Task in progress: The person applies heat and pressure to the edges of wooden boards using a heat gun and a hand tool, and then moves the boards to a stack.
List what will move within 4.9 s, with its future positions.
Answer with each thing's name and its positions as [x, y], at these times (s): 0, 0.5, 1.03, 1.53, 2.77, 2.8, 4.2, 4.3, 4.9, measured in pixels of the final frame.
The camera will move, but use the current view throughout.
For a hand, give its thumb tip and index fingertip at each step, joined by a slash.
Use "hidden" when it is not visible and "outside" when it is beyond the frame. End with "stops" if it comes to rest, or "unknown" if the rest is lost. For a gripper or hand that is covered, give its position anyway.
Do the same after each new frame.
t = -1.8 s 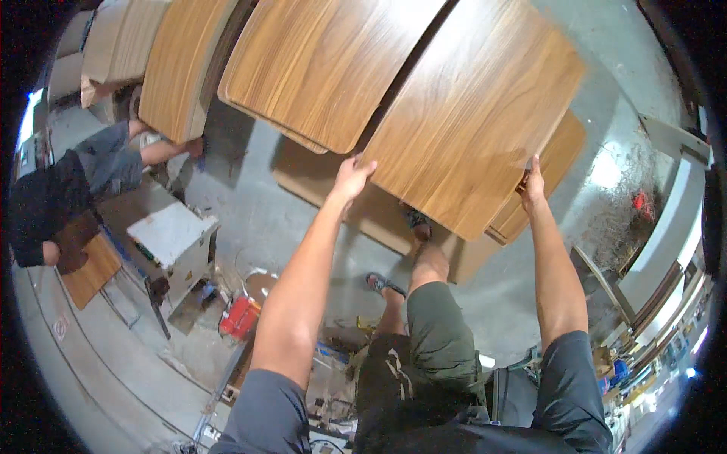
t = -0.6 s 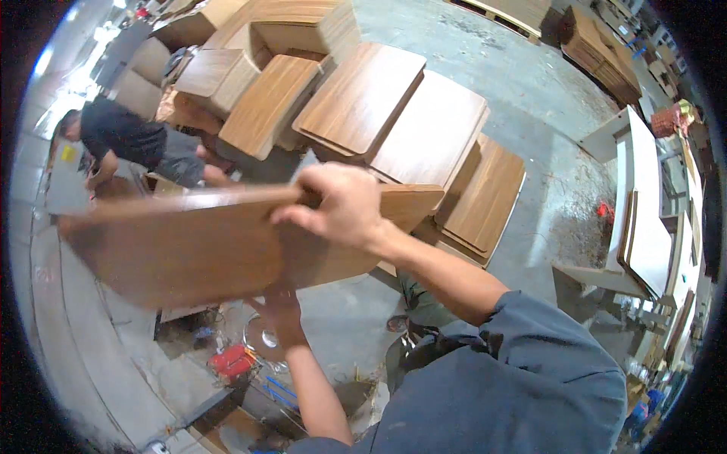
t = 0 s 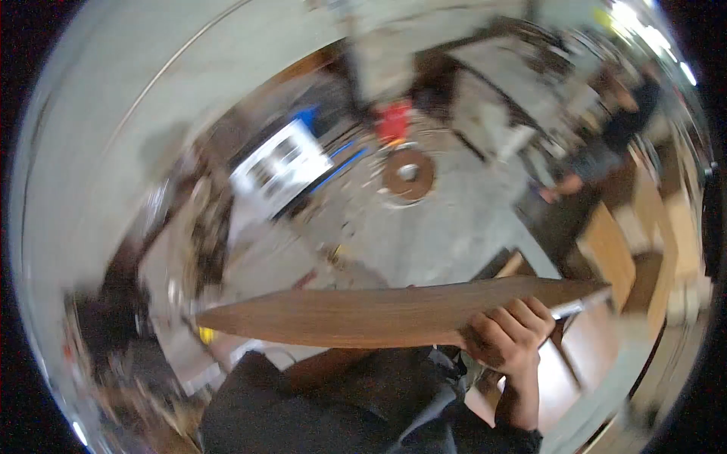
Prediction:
wood-grain board: [392, 316] [305, 295] [273, 278] [255, 264] [265, 263] [265, 263] [255, 257] [248, 256] [243, 245]
blue heat gun: [304, 117] [304, 117] [304, 117] [304, 117] [304, 117] [304, 117] [351, 120] [368, 116] [449, 131]
left hand: [410, 323]/[423, 306] [310, 278]/[322, 273] [271, 285]/[277, 280] [203, 300]/[200, 297] [207, 269]/[214, 273] [206, 270]/[212, 274] [204, 260]/[206, 262] [205, 254]/[206, 258] [221, 246]/[208, 246]
right hand: [466, 323]/[481, 319] [305, 296]/[313, 280] [265, 275]/[272, 263] [241, 285]/[235, 275] [330, 150]/[336, 148] [330, 148]/[336, 146] [362, 127]/[355, 135] [377, 127]/[370, 132] [439, 150]/[448, 155]

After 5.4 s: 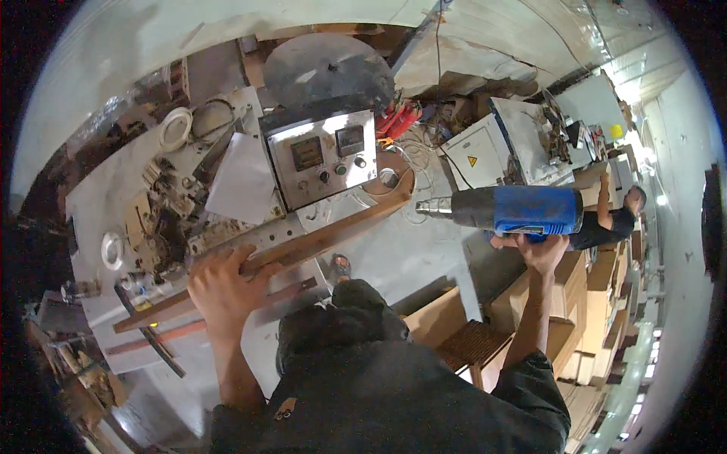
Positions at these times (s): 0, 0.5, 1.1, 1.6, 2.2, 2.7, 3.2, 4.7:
wood-grain board: [284, 254] [270, 265] [265, 272] [263, 277] [262, 287] [263, 286] [268, 280] [273, 279]
blue heat gun: [513, 211] [502, 196] [488, 198] [481, 201] [479, 204] [490, 203] [479, 203] [495, 205]
left hand: [273, 266]/[245, 251] [279, 272]/[246, 256] [280, 274]/[248, 254] [284, 276]/[248, 255] [282, 284]/[250, 263] [288, 284]/[250, 261] [285, 280]/[249, 258] [278, 282]/[249, 261]
right hand: [517, 227]/[532, 211] [512, 218]/[525, 186] [508, 217]/[526, 186] [499, 216]/[517, 185] [496, 220]/[519, 187] [504, 221]/[527, 189] [506, 218]/[520, 188] [504, 220]/[527, 194]

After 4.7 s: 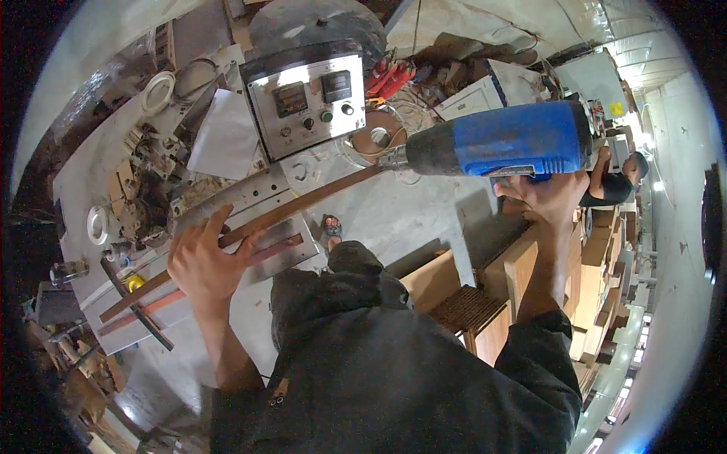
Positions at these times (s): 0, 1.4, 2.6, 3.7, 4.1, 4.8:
wood-grain board: [250, 228] [250, 228] [256, 218] [259, 237] [274, 230] [269, 242]
blue heat gun: [498, 143] [503, 146] [513, 141] [446, 60] [371, 48] [331, 38]
left hand: [255, 231]/[224, 208] [260, 229]/[226, 208] [256, 226]/[221, 204] [251, 250]/[223, 228] [247, 266]/[223, 246] [242, 271]/[223, 259]
right hand: [506, 167]/[531, 140] [491, 169]/[524, 153] [500, 169]/[540, 173] [432, 91]/[435, 96] [364, 64]/[365, 78] [360, 52]/[355, 55]

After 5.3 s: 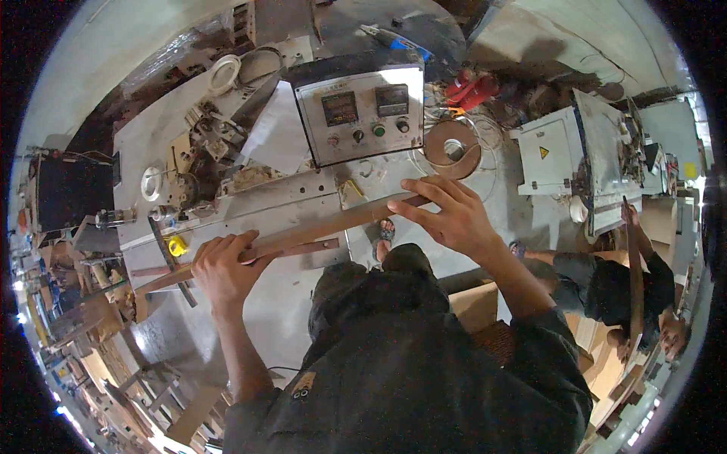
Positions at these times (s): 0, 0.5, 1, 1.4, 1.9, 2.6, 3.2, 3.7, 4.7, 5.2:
wood-grain board: [301, 233] [294, 238] [295, 236] [297, 236] [297, 239] [297, 240] [299, 241] [302, 244] [296, 246] [297, 247]
left hand: [272, 251]/[252, 236] [273, 254]/[253, 238] [274, 255]/[255, 237] [272, 255]/[254, 238] [272, 257]/[255, 241] [273, 257]/[256, 241] [272, 262]/[255, 246] [273, 265]/[257, 245] [272, 270]/[258, 249] [268, 273]/[257, 250]
right hand: [416, 223]/[391, 204] [422, 218]/[384, 216] [423, 217]/[384, 214] [421, 217]/[383, 214] [422, 218]/[385, 217] [421, 221]/[383, 225] [415, 229]/[381, 224] [403, 231]/[386, 200] [387, 234]/[393, 212] [389, 233]/[394, 216]

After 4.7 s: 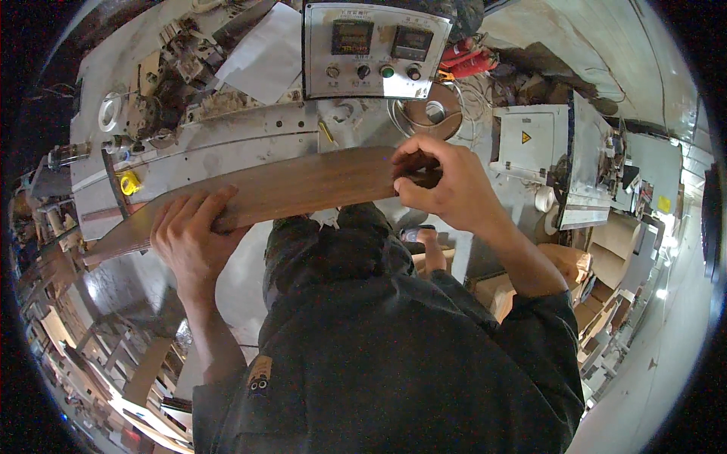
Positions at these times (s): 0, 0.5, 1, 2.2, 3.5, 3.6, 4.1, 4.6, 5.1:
wood-grain board: [278, 188] [279, 189] [277, 194] [274, 198] [276, 189] [275, 188] [276, 186] [213, 197] [233, 189]
left hand: [241, 217]/[228, 189] [236, 219]/[226, 190] [241, 221]/[228, 192] [243, 221]/[227, 193] [246, 206]/[226, 181] [246, 204]/[226, 180] [247, 205]/[225, 180] [256, 198]/[232, 172] [109, 284]/[109, 267]
right hand: [395, 187]/[401, 162] [398, 186]/[403, 168] [395, 191]/[402, 172] [397, 192]/[398, 179] [394, 182]/[403, 171] [392, 178]/[403, 171] [412, 151]/[406, 157] [405, 173]/[396, 166] [429, 168]/[434, 146]

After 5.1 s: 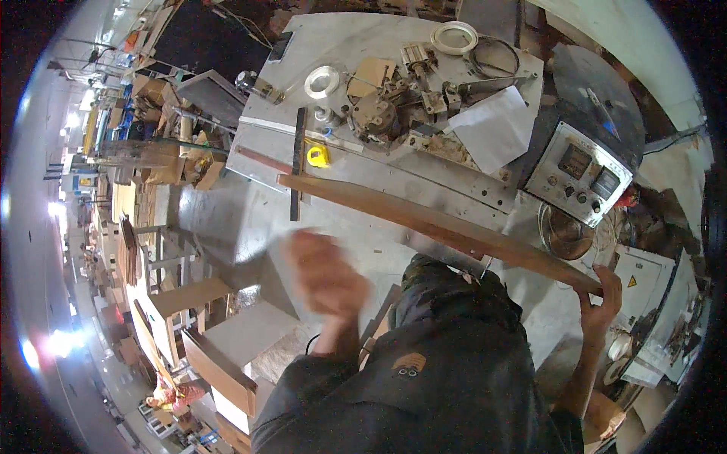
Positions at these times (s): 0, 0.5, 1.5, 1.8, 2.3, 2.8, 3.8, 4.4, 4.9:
wood-grain board: [437, 227] [433, 226] [443, 224] [504, 252] [508, 249] [514, 257] [518, 259] stops
long dark metal scraper bar: [298, 163] [305, 154] [286, 240] [396, 209] [534, 236] [549, 282] [572, 244] [586, 250] [542, 232]
left hand: [352, 249]/[346, 232] [310, 181]/[297, 178] [263, 236]/[291, 229] [410, 262]/[407, 237] [529, 312]/[519, 297] [521, 349]/[542, 332] [559, 294]/[538, 298] [569, 298]/[548, 302] [526, 288]/[509, 295]
right hand: [584, 285]/[596, 271] [582, 299]/[589, 288] [561, 283]/[581, 269] [559, 287]/[576, 279] [561, 279]/[578, 273] [561, 279]/[579, 278] [558, 287]/[574, 282] [554, 289]/[572, 279] [551, 293]/[572, 284]

